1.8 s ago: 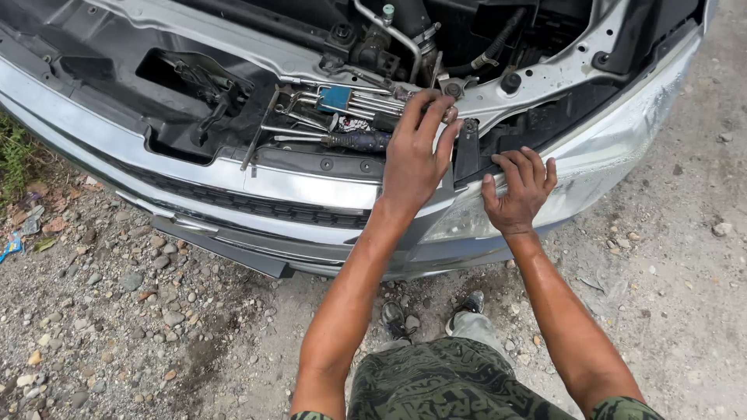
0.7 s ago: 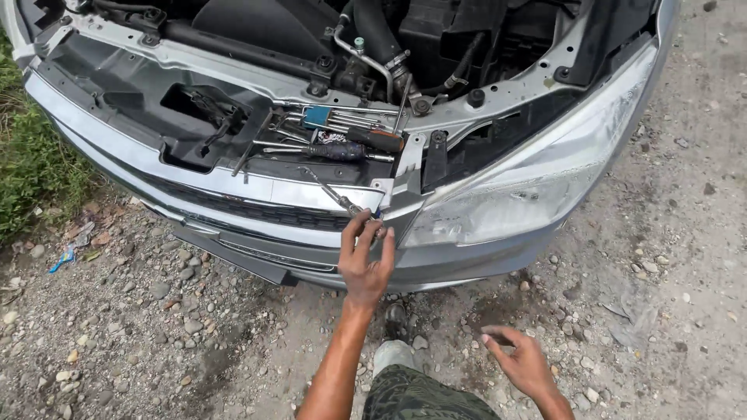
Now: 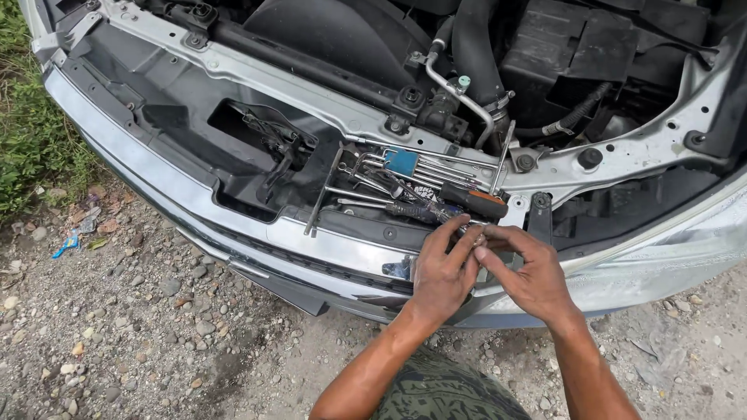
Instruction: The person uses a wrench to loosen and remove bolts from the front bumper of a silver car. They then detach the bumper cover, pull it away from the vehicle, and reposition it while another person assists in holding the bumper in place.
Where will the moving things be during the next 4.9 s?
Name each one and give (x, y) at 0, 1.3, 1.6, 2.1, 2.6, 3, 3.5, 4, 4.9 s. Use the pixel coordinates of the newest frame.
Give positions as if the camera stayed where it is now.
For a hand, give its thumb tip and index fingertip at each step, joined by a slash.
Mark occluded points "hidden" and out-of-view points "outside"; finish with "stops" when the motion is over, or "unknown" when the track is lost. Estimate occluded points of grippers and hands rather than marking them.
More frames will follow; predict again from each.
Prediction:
bent metal pry tool with dark handle: (437, 210) (475, 191) (469, 203) (515, 239) (511, 265) (513, 269) (564, 337) (621, 406) (645, 367)
left hand: (475, 251)/(478, 225) (373, 181)/(375, 175) (366, 177)/(362, 168) (400, 191)/(390, 186) (418, 198)/(405, 189) (419, 206)/(407, 200) (541, 300)/(522, 270) (593, 368)/(591, 363) (582, 325)/(581, 331)
right hand: (480, 255)/(481, 232) (466, 226)/(476, 218) (468, 232)/(474, 222) (516, 264)/(517, 255) (511, 288)/(512, 277) (517, 293)/(517, 281) (572, 367)/(567, 344) outside (656, 402)/(639, 375)

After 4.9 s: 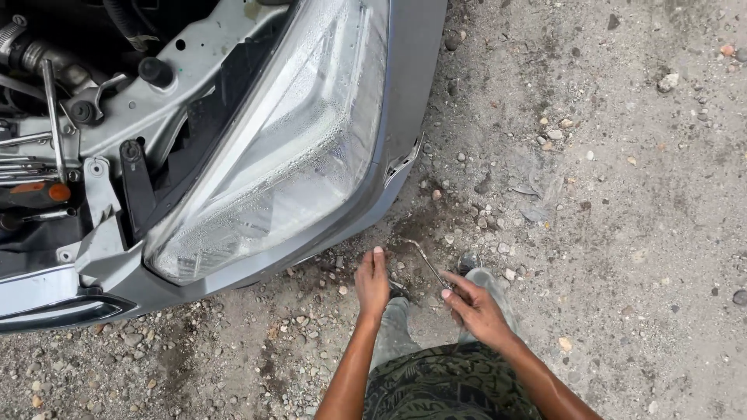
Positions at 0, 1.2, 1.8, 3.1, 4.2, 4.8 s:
bent metal pry tool with dark handle: (434, 270) (438, 177) (429, 189) (428, 200) (436, 175) (437, 199)
left hand: (371, 250)/(386, 252) (439, 149)/(427, 132) (442, 147)/(430, 135) (444, 157)/(431, 131) stops
right hand: (439, 303)/(434, 278) (452, 195)/(444, 179) (450, 205)/(440, 189) (433, 219)/(431, 200) (456, 185)/(443, 176) (458, 217)/(448, 200)

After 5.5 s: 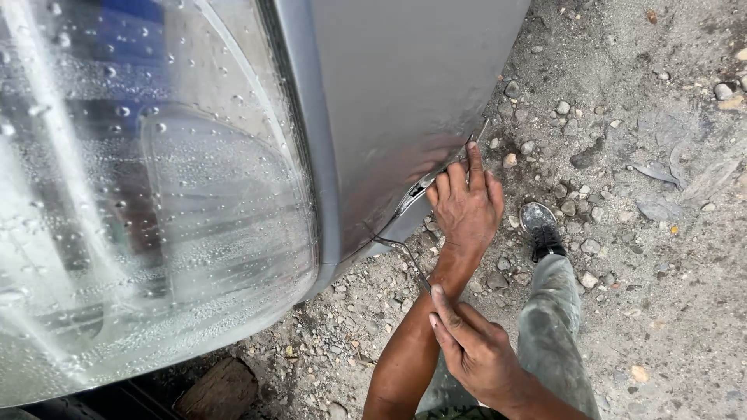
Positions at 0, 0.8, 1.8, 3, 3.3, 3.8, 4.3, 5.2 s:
bent metal pry tool with dark handle: (425, 280) (432, 281) (415, 267) (430, 267) (428, 261) (410, 256) (430, 213) (410, 270)
silver front bumper cover: (391, 231) (391, 231) (379, 222) (380, 216) (370, 209) (357, 209) (360, 210) (372, 214)
left hand: (488, 173)/(470, 142) (515, 173)/(495, 135) (515, 120)/(516, 124) (463, 120)/(461, 97) (483, 123)/(477, 105) (493, 125)/(485, 108) (474, 138)/(481, 121) (476, 133)/(492, 114)
right hand: (434, 321)/(431, 284) (451, 324)/(440, 280) (436, 316)/(430, 279) (453, 308)/(443, 266) (446, 310)/(434, 265) (425, 297)/(416, 256) (463, 247)/(432, 216) (418, 323)/(417, 275)

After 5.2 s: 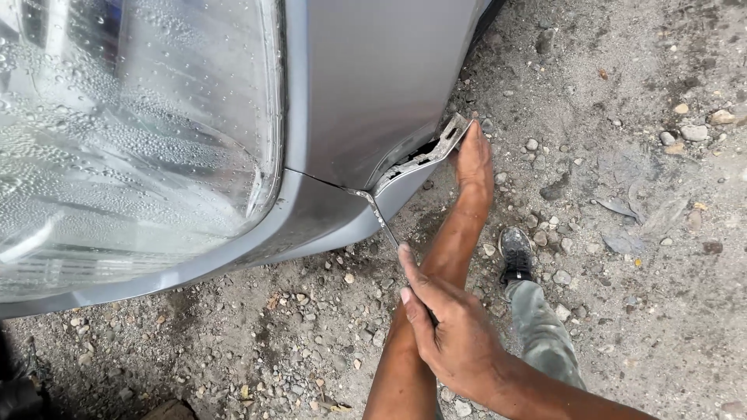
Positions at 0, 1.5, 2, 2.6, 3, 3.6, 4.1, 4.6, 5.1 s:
bent metal pry tool with dark handle: (393, 240) (405, 241) (398, 251) (372, 227) (396, 213) (392, 218) (408, 218) (411, 200) (420, 238)
silver front bumper cover: (356, 219) (387, 220) (363, 227) (352, 216) (356, 217) (356, 218) (362, 228) (358, 233) (359, 226)
left hand: (453, 151)/(467, 135) (474, 144)/(470, 132) (466, 138)/(458, 119) (479, 148)/(476, 146) (479, 152)/(473, 147) (480, 150)/(474, 148) (480, 156)/(472, 153) (472, 161)/(467, 157) (473, 153)/(467, 152)
right hand: (403, 296)/(401, 246) (425, 297)/(425, 259) (422, 297)/(415, 260) (381, 278)/(379, 239) (413, 248)/(402, 214) (401, 260)/(392, 223) (436, 253)/(419, 222) (437, 229)/(405, 205) (437, 278)/(422, 239)

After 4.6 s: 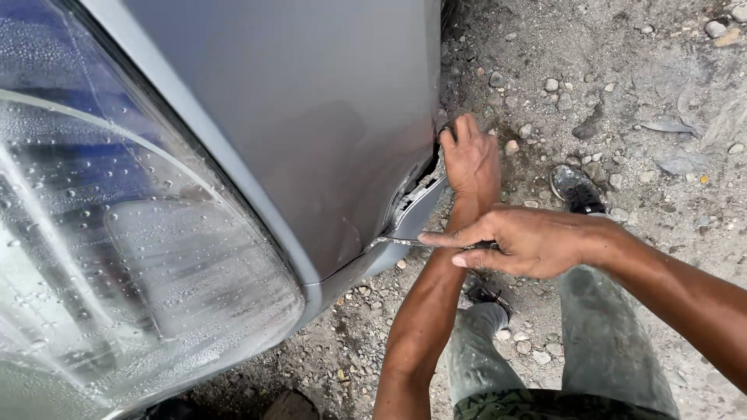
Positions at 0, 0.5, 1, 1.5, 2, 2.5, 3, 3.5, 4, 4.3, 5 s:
bent metal pry tool with dark handle: (426, 243) (444, 282) (413, 270) (415, 268) (411, 267) (419, 234) (416, 220) (402, 254) (416, 279) (415, 275) (407, 214)
silver front bumper cover: (383, 254) (382, 246) (382, 242) (395, 234) (399, 233) (403, 232) (397, 233) (388, 225) (405, 227) (405, 238) (382, 241)
left hand: (483, 153)/(477, 149) (482, 143)/(476, 142) (482, 140)/(478, 139) (483, 140)/(478, 142) (486, 144)/(481, 144) (487, 139)/(481, 139) (488, 139)/(483, 142) (483, 136)/(478, 137) (492, 133)/(487, 133) (490, 135)/(482, 138) (487, 132)/(480, 131)
right hand: (459, 273)/(421, 245) (470, 324)/(446, 281) (440, 311)/(417, 262) (444, 313)/(424, 267) (445, 304)/(423, 259) (463, 255)/(424, 235) (444, 235)/(410, 227) (422, 304)/(399, 262) (445, 331)/(432, 280) (444, 328)/(426, 271) (445, 239)/(402, 215)

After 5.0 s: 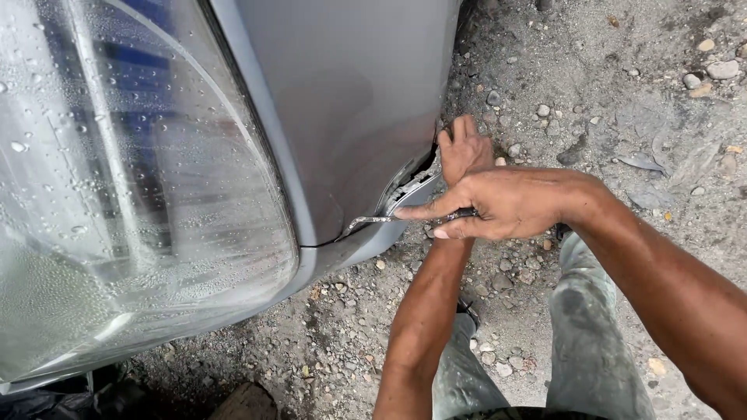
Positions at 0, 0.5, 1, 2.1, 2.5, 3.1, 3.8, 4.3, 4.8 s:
bent metal pry tool with dark handle: (403, 218) (399, 254) (414, 294) (445, 154) (468, 120) (460, 119) (397, 269) (59, 379) outside
silver front bumper cover: (368, 241) (373, 235) (381, 229) (379, 233) (384, 230) (388, 224) (254, 297) stops
left hand: (481, 152)/(475, 150) (481, 151)/(473, 151) (477, 147)/(472, 146) (369, 253)/(334, 250) (331, 252)/(288, 277) (340, 254)/(303, 279) (323, 324)/(311, 292) (7, 380)/(50, 358) outside
right hand: (435, 247)/(397, 219) (427, 305)/(407, 265) (431, 324)/(411, 273) (431, 139)/(425, 141) (441, 128)/(446, 128) (437, 135)/(442, 134) (383, 251)/(378, 270) (190, 397)/(181, 358) (318, 314)/(325, 296)

